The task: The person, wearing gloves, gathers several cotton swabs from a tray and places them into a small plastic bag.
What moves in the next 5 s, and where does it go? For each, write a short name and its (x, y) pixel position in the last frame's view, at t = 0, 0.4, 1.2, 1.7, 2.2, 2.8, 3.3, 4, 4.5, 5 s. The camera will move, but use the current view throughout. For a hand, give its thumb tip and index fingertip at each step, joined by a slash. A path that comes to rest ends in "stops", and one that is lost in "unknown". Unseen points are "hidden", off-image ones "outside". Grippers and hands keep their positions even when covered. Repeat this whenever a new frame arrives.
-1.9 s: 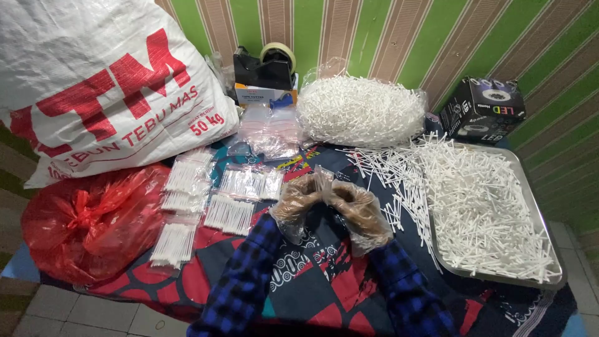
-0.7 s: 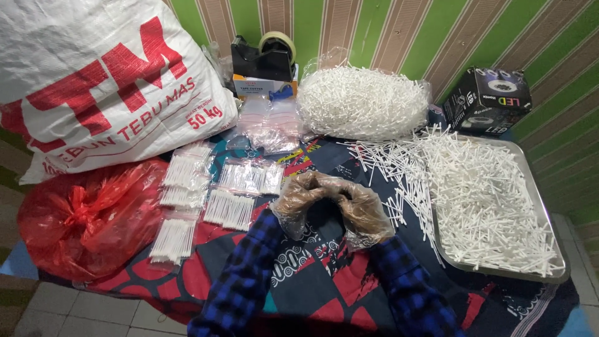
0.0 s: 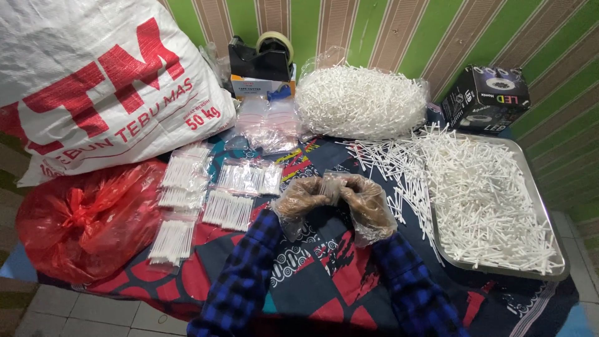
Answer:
left hand: (340, 196)/(337, 189) (344, 199)/(338, 193) (340, 187)/(338, 190) (335, 183)/(334, 167) (327, 185)/(330, 175) (335, 191)/(334, 182) (331, 186)/(330, 178) (340, 193)/(335, 186) stops

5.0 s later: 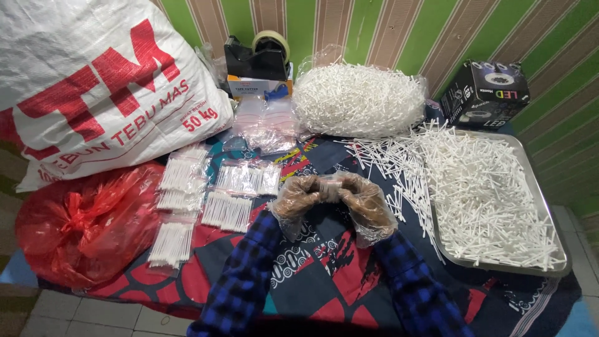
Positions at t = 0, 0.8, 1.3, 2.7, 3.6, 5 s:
left hand: (335, 193)/(337, 185) (332, 185)/(331, 181) (336, 179)/(332, 175) (338, 191)/(338, 181) (336, 181)/(334, 174) (336, 199)/(332, 178)
right hand: (330, 187)/(330, 179) (329, 180)/(327, 175) (330, 190)/(328, 184) (327, 192)/(329, 182) (325, 197)/(327, 192) (315, 198)/(326, 187)

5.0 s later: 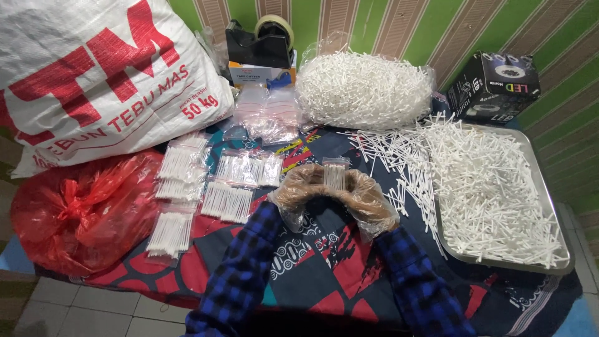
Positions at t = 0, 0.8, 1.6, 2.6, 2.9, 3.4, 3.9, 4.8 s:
small clear zip bag of cotton swabs: (334, 176) (335, 181) (331, 196) (313, 194) (282, 199) (258, 210) (262, 204) (256, 210)
left hand: (338, 192)/(334, 171) (339, 184)/(338, 178) (341, 176)/(338, 176) (317, 166)/(318, 170) (284, 171)/(285, 168) (254, 181)/(262, 174) (253, 191)/(248, 183) (258, 225)/(258, 212)
right hand: (316, 191)/(328, 180) (328, 180)/(328, 175) (333, 182)/(333, 177) (310, 195)/(310, 174) (288, 214)/(304, 178) (264, 219)/(270, 210) (270, 214)/(275, 211) (265, 213)/(267, 198)

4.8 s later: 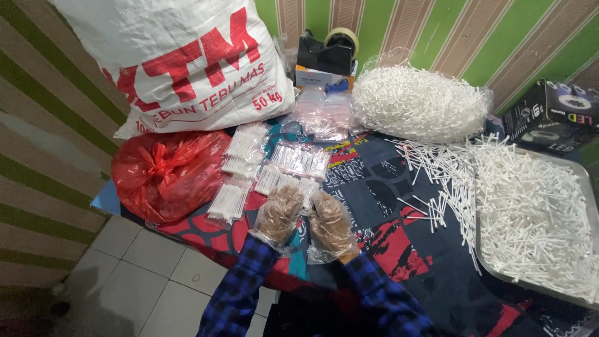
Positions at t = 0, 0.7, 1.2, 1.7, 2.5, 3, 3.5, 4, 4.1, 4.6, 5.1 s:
small bunch of white cotton swabs: hidden hidden hidden hidden (463, 182) (456, 177) (395, 166) (388, 166) (385, 167) (392, 178) (397, 170)
left hand: (302, 210)/(305, 197) (302, 202)/(305, 195) (325, 202)/(337, 195) (392, 192)/(397, 184) (399, 183)/(402, 174) (402, 174)/(403, 169) (406, 173)/(402, 170) (394, 163)/(388, 159) (392, 162)/(387, 157) (398, 169)/(398, 162) (397, 164)/(396, 161)
right hand: (313, 198)/(316, 186) (306, 201)/(315, 186) (366, 183)/(373, 174) (443, 164)/(453, 172) (469, 176)/(468, 181) (450, 174)/(451, 180) (407, 177)/(412, 191) (397, 181)/(400, 190) (400, 181)/(404, 189) (404, 174)/(406, 178) (401, 177)/(401, 177)

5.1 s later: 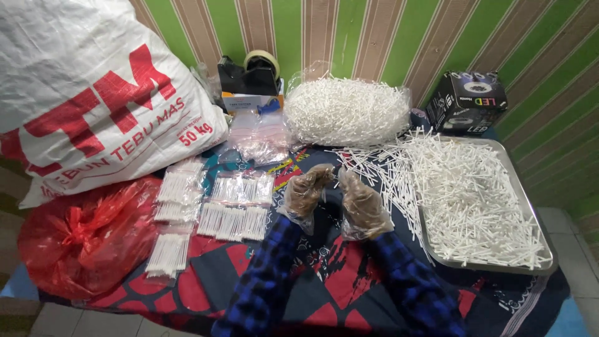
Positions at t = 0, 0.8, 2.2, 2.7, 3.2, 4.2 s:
small bunch of white cotton swabs: (337, 180) (331, 197) (335, 201) (331, 202) (333, 205) (300, 256)
left hand: (335, 174)/(333, 172) (333, 191)/(329, 185) (339, 200)/(341, 194) (341, 200)/(341, 195) (340, 201)/(342, 199) (295, 271)/(289, 263)
right hand: (342, 186)/(342, 186) (331, 196)/(333, 193) (335, 197)/(337, 195) (341, 201)/(338, 195) (330, 197)/(332, 195) (299, 253)/(298, 243)

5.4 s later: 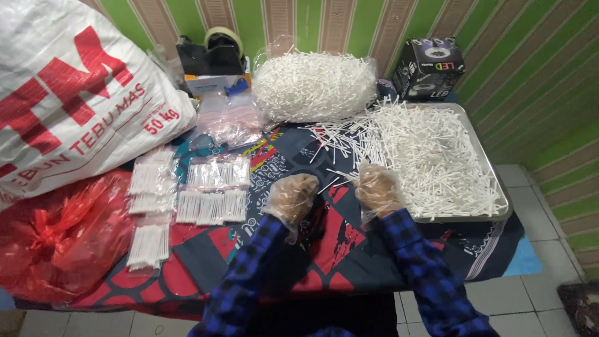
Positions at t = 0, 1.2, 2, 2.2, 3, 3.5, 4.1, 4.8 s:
small bunch of white cotton swabs: (350, 178) (315, 177) (299, 166) (298, 168) (301, 175) (306, 177) (309, 174) (307, 170)
left hand: (313, 187)/(308, 191) (327, 163)/(324, 159) (297, 148)/(295, 146) (289, 148)/(290, 147) (301, 160)/(301, 156) (289, 155)/(289, 150) (295, 158)/(295, 156) (302, 162)/(303, 159)
right hand: (371, 173)/(366, 167) (314, 173)/(309, 166) (308, 166)/(307, 164) (306, 167)/(305, 167) (304, 158)/(305, 157) (317, 182)/(315, 164) (310, 173)/(311, 155) (314, 167)/(316, 149)

